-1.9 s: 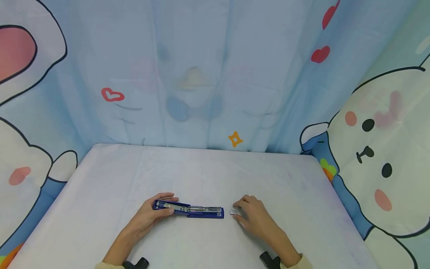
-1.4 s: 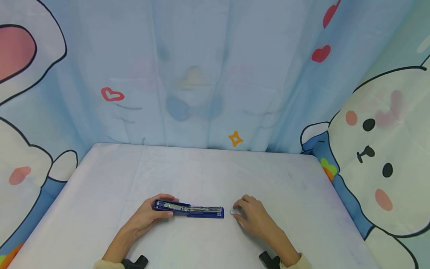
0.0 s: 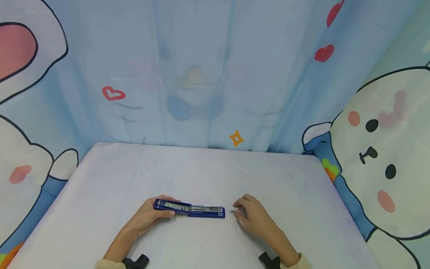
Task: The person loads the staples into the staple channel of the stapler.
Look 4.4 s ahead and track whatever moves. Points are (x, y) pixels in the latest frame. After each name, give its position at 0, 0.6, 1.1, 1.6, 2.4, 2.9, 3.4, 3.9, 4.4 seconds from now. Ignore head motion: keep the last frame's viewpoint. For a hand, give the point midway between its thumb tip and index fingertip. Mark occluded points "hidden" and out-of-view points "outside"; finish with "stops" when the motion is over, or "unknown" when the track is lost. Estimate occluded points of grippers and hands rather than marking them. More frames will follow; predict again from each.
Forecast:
small silver strip of staples: (234, 209) (228, 207) (225, 207) (223, 208) (221, 208) stops
right hand: (245, 208) (239, 206) (236, 207) (234, 207) (232, 207) stops

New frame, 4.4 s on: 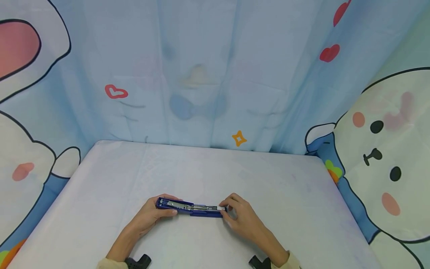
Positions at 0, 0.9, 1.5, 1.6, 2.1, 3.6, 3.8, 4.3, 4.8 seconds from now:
left hand: (191, 204) (191, 204) (191, 204) (191, 204) (192, 204) (196, 201) (199, 201) (202, 201) (203, 202)

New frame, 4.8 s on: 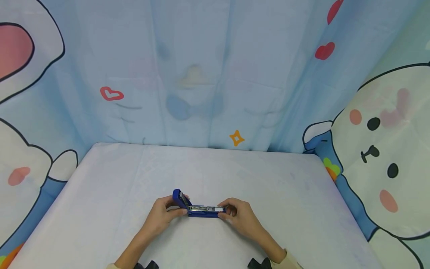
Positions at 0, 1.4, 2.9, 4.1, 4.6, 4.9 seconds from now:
left hand: (201, 202) (204, 202) (209, 202) (213, 203) stops

